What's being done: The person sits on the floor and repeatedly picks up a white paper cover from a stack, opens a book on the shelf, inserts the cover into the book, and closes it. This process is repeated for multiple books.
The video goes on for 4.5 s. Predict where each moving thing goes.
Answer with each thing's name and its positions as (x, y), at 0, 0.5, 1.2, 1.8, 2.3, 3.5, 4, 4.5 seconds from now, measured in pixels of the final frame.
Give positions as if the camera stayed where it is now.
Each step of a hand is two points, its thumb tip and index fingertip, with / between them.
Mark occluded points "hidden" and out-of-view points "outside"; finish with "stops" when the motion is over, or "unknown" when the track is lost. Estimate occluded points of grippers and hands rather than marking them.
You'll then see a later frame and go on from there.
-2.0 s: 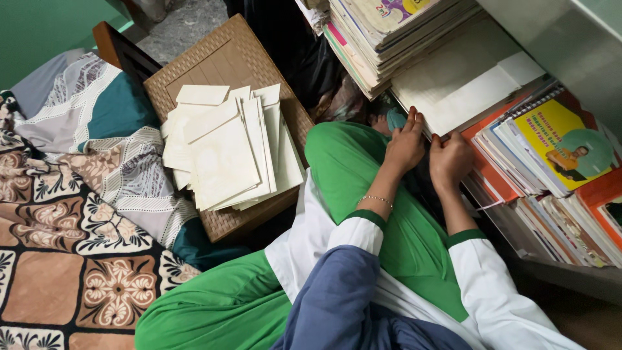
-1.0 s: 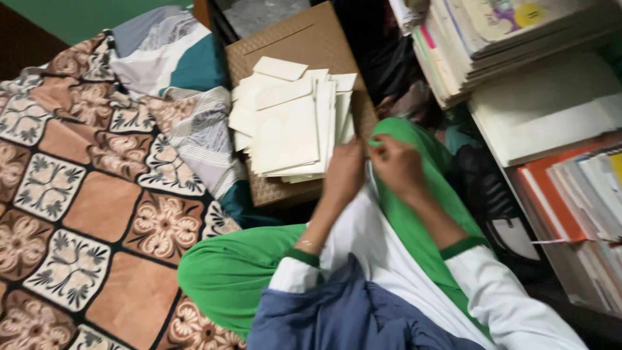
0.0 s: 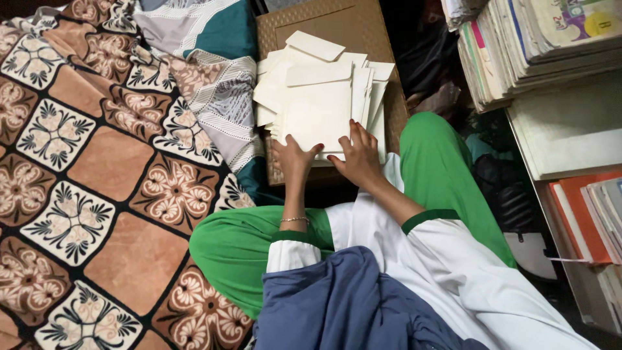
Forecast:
large white paper envelope: (318, 110) (316, 111) (363, 84) (548, 53) (583, 93) (565, 124) stops
left hand: (323, 148)/(292, 140) (325, 150)/(294, 143) (339, 140)/(329, 128) (464, 148)/(458, 119) (533, 139)/(524, 112) (525, 168)/(524, 130) (533, 164)/(531, 131) (538, 162)/(533, 135)
right hand: (330, 158)/(342, 140) (331, 158)/(344, 142) (381, 141)/(395, 116) (469, 144)/(522, 127) (550, 146)/(555, 144) (533, 165)/(553, 166) (545, 161)/(556, 163) (545, 158)/(565, 159)

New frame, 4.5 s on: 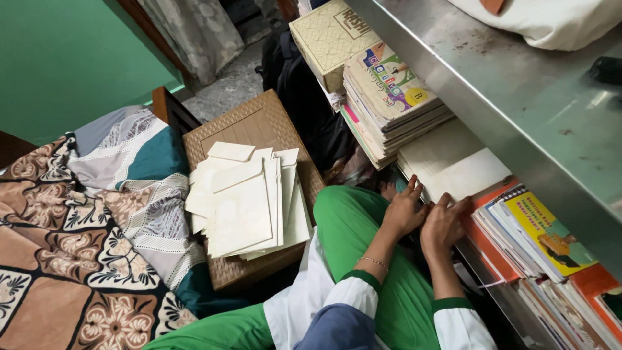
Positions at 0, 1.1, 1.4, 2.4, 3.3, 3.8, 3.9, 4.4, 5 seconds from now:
large white paper envelope: (454, 163) (455, 161) (456, 159) (467, 170) (467, 170) (467, 170) (467, 170) (467, 170) hidden
large white paper envelope: (240, 207) (240, 207) (240, 207) (244, 208) (249, 209) (277, 193) (283, 181) (406, 141) (468, 171)
left hand: (430, 206)/(420, 184) (430, 208)/(422, 184) (429, 206)/(420, 183) (260, 217)/(243, 206) (249, 241)/(229, 246) (255, 233)/(248, 216) (261, 235)/(250, 212) (333, 178)/(339, 179) (426, 194)/(417, 186)
right hand: (436, 201)/(449, 198) (434, 205)/(440, 197) (433, 204)/(439, 198) (282, 216)/(288, 195) (281, 223)/(284, 209) (314, 206)/(317, 200) (325, 204)/(330, 199) (399, 206)/(407, 201) (428, 209)/(458, 200)

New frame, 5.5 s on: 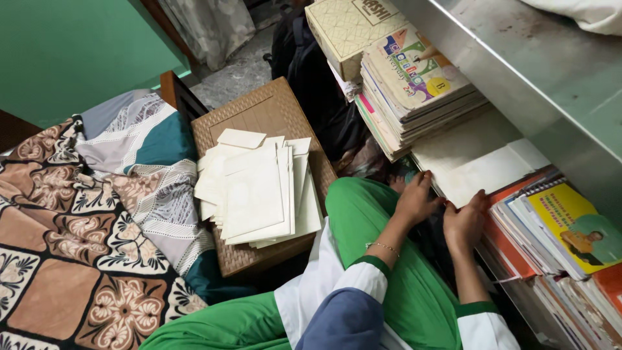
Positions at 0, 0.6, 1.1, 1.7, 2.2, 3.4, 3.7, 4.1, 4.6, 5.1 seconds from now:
large white paper envelope: (476, 158) (477, 157) (476, 156) (479, 150) (482, 147) (480, 163) stops
large white paper envelope: (253, 191) (253, 191) (253, 191) (253, 191) (253, 191) (260, 191) (266, 187) (279, 174) (347, 157) (385, 122)
left hand: (444, 201)/(429, 171) (441, 202)/(436, 176) (441, 203)/(438, 178) (435, 207)/(438, 178) (432, 207)/(437, 177) (261, 235)/(238, 233) (263, 234)/(239, 224) (254, 224)/(243, 208) (299, 200)/(296, 189) (324, 197)/(320, 182)
right hand: (450, 200)/(484, 189) (448, 199)/(464, 190) (451, 202)/(462, 189) (448, 201)/(459, 195) (449, 198)/(461, 187) (281, 224)/(286, 200) (289, 225)/(290, 203) (295, 226)/(302, 196) (355, 225)/(370, 192) (376, 211)/(404, 176)

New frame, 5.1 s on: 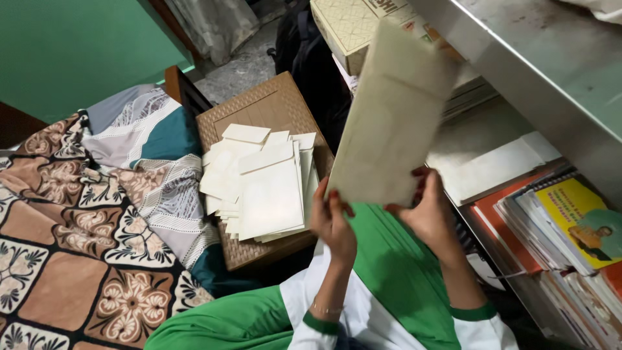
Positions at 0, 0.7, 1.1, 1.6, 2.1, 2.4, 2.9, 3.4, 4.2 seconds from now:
large white paper envelope: (394, 117) (486, 152) (480, 153) (480, 152) (479, 151) (480, 149) (482, 157) stops
left hand: (335, 193)/(330, 178) (444, 176)/(435, 172) (435, 188)/(430, 169) (437, 195)/(432, 167) (439, 199)/(438, 171) (444, 198)/(437, 171) (445, 197)/(430, 169) (296, 187)/(280, 177) (276, 229)/(252, 223)
right hand: (386, 206)/(413, 171) (444, 188)/(482, 180) (446, 191)/(472, 187) (446, 194)/(469, 190) (449, 197)/(460, 182) (452, 196)/(460, 183) (450, 195)/(472, 174) (281, 210)/(288, 189) (279, 231)/(291, 202)

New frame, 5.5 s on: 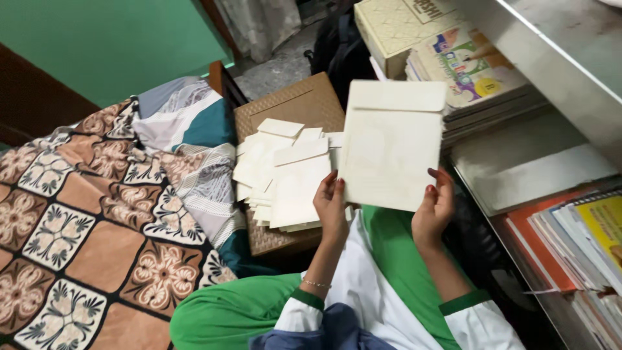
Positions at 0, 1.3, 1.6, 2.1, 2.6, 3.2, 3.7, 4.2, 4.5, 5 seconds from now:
large white paper envelope: (392, 146) (510, 162) (517, 161) (515, 159) (516, 157) (518, 158) (518, 169) stops
large white paper envelope: (301, 184) (301, 184) (301, 184) (301, 184) (301, 184) (301, 184) (301, 184) (302, 182) (305, 183) (333, 159)
left hand: (342, 180)/(338, 172) (449, 197)/(454, 171) (455, 203)/(462, 171) (457, 202)/(469, 178) (455, 205)/(476, 180) (460, 205)/(479, 181) (383, 195)/(382, 174) (298, 227)/(273, 203) (297, 225)/(270, 202) (321, 212)/(292, 183)
right hand: (431, 184)/(431, 171) (478, 193)/(519, 184) (475, 193)/(499, 185) (478, 190)/(494, 183) (480, 193)/(487, 185) (483, 195)/(485, 186) (383, 182)/(388, 164) (305, 223)/(314, 192) (315, 224)/(324, 188) (344, 214)/(354, 171)

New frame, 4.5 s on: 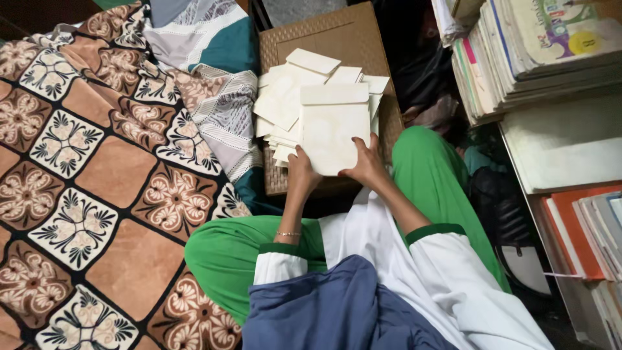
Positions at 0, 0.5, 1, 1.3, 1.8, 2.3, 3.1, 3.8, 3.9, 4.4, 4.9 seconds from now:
large white paper envelope: (335, 129) (377, 106) (508, 64) (575, 100) (582, 137) (571, 140) (573, 133) (550, 153) stops
narrow white paper envelope: (294, 89) (294, 89) (294, 89) (294, 89) (294, 89) (294, 89) (294, 89) (294, 89) (294, 89) (294, 89) (284, 106)
left hand: (320, 173)/(295, 145) (357, 163)/(328, 127) (427, 129)/(421, 111) (515, 139)/(508, 112) (512, 165)/(510, 140) (502, 180)/(512, 150) (502, 184)/(516, 148) (444, 138)/(444, 116) (389, 133)/(388, 109) (283, 149)/(262, 132) (299, 149)/(289, 135)
right hand: (341, 174)/(356, 137) (380, 170)/(401, 124) (460, 158)/(528, 112) (524, 145)/(596, 139) (526, 161)/(598, 174) (526, 178)/(580, 173) (526, 174)/(567, 172) (449, 131)/(470, 117) (396, 139)/(410, 124) (302, 162)/(303, 137) (302, 167)/(300, 139)

